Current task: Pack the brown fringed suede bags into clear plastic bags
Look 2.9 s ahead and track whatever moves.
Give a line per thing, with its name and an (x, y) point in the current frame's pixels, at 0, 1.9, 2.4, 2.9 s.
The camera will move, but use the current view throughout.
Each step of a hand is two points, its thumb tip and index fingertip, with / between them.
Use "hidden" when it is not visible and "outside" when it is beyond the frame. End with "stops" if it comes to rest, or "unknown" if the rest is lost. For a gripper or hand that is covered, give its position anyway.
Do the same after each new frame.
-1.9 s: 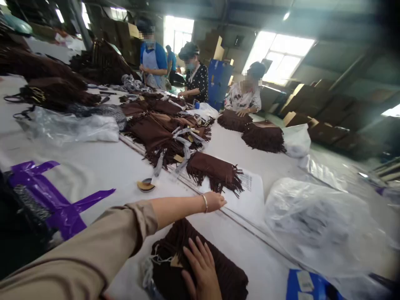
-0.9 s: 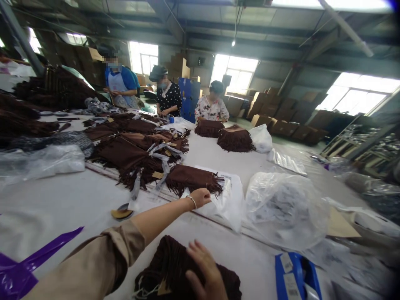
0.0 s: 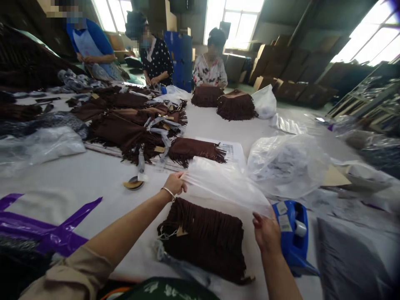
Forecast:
brown fringed suede bag: (204, 239) (187, 261) (216, 214) (203, 226)
clear plastic bag: (226, 186) (185, 249) (217, 206) (198, 242)
left hand: (190, 173)/(191, 172) (137, 269)/(150, 262) (151, 171)/(161, 157) (154, 253)/(151, 269)

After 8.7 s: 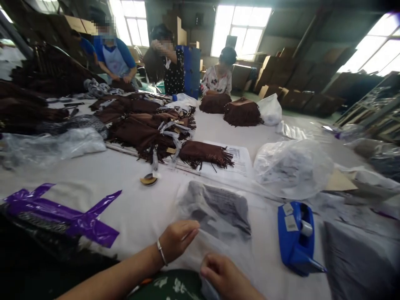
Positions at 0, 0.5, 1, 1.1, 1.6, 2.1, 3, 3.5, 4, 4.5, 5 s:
brown fringed suede bag: (216, 210) (216, 209) (217, 209) (217, 209) (217, 209) (217, 209) (218, 231) (215, 224) (214, 223) (214, 226) (209, 226)
clear plastic bag: (214, 227) (216, 225) (213, 223) (213, 225) (212, 227) (213, 222) (216, 235) (212, 228) (212, 226) (212, 230) (209, 229)
left hand: (196, 233)/(201, 229) (187, 252)/(198, 245) (166, 249)/(187, 237) (166, 250)/(188, 238) (152, 248)/(182, 242) (175, 227)/(181, 224) (207, 226)/(205, 224) (207, 223)/(204, 221) (207, 223)/(204, 221) (205, 223)/(203, 222) (204, 223)/(203, 223)

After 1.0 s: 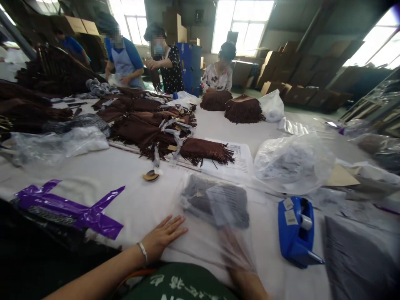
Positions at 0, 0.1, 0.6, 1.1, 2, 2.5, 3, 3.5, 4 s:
brown fringed suede bag: (215, 202) (215, 202) (215, 202) (215, 202) (217, 225) (214, 219) (214, 217) (213, 220) (208, 220)
clear plastic bag: (212, 218) (213, 221) (212, 222) (213, 217) (215, 229) (212, 223) (211, 221) (212, 225) (209, 224)
left hand: (167, 243)/(187, 232) (167, 244)/(188, 232) (154, 241)/(182, 235) (176, 222)/(181, 219) (207, 220)/(204, 219) (207, 218)/(204, 216) (207, 217)/(203, 216) stops

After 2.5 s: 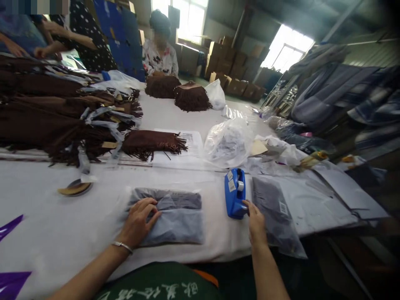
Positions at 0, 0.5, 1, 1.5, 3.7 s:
brown fringed suede bag: (166, 212) (166, 211) (165, 214) (161, 216) (145, 231)
clear plastic bag: (166, 217) (165, 215) (166, 219) (163, 219) (151, 231)
left hand: (160, 214)/(156, 214) (160, 214)/(156, 213) (158, 214)/(156, 214) (156, 215)/(155, 216) (122, 222)/(117, 227)

